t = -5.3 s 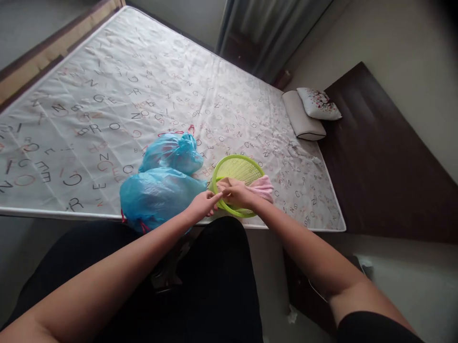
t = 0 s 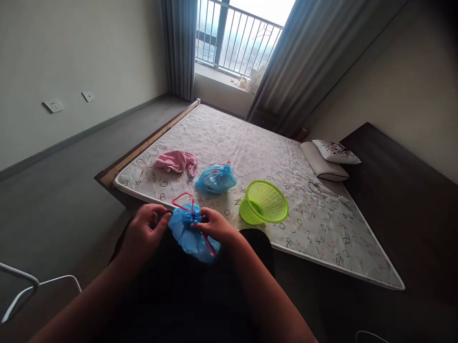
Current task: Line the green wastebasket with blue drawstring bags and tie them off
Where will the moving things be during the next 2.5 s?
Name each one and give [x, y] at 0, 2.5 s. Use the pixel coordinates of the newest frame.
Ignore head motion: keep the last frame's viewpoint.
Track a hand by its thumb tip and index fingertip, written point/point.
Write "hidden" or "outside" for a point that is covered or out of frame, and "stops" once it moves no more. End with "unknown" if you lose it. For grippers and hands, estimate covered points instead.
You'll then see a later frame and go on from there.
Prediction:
blue drawstring bag: [193, 233] [194, 215]
right hand: [188, 227]/[196, 223] [240, 198]/[241, 195]

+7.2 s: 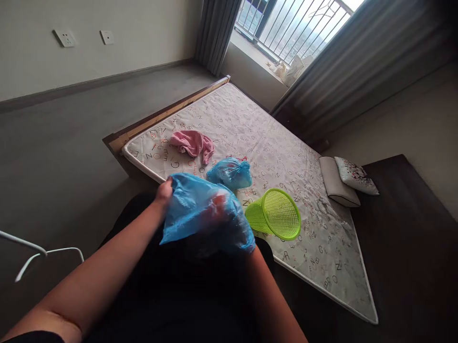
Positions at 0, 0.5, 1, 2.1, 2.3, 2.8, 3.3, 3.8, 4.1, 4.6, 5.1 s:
blue drawstring bag: [204, 214] [191, 207] [179, 199] [199, 170] [210, 169] stops
blue drawstring bag: [230, 173] [230, 173] [230, 173] [232, 177] [243, 171] [222, 220] [232, 251] [234, 272] [223, 253] [239, 262] [233, 264]
orange and white plastic bag: hidden hidden [205, 149] [217, 144] stops

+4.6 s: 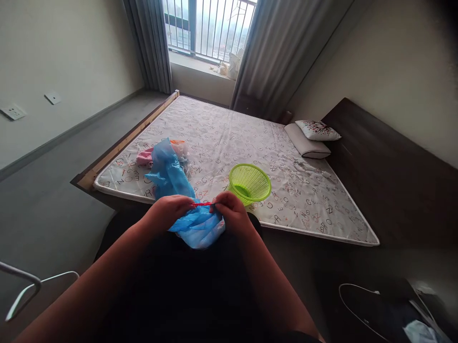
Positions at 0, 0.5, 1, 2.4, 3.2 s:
left hand: [194, 207]/[194, 210] [184, 213]/[184, 212] [186, 208]/[189, 211] [171, 210]/[167, 212] [132, 198]/[138, 193]
right hand: [213, 205]/[215, 203] [216, 212]/[215, 213] [202, 215]/[203, 214] [246, 188]/[244, 182] [234, 200]/[235, 201]

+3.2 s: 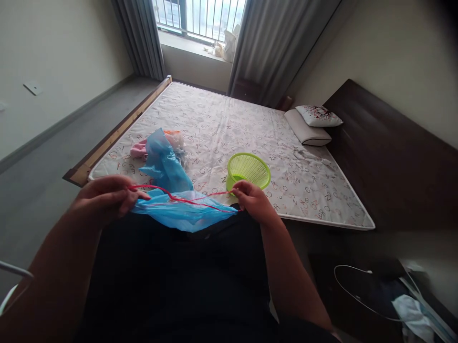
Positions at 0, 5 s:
blue drawstring bag: [186, 212] [120, 180]
left hand: [122, 193]/[127, 187] [9, 168]/outside
right hand: [231, 191]/[232, 192] [156, 179]/[154, 180]

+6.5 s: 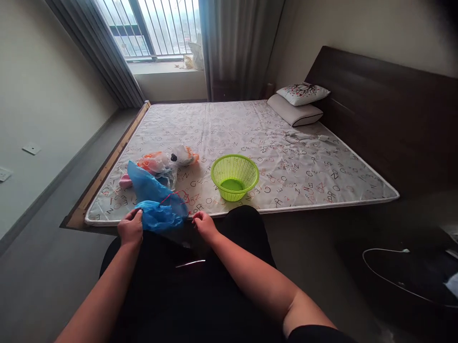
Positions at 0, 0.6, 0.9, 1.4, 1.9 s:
blue drawstring bag: [160, 215] [162, 231] [172, 244] [163, 252] [180, 231]
right hand: [193, 221]/[192, 218] [179, 196]/[180, 192] [185, 199]/[192, 194] [194, 208]/[197, 197] [143, 278]/[147, 267]

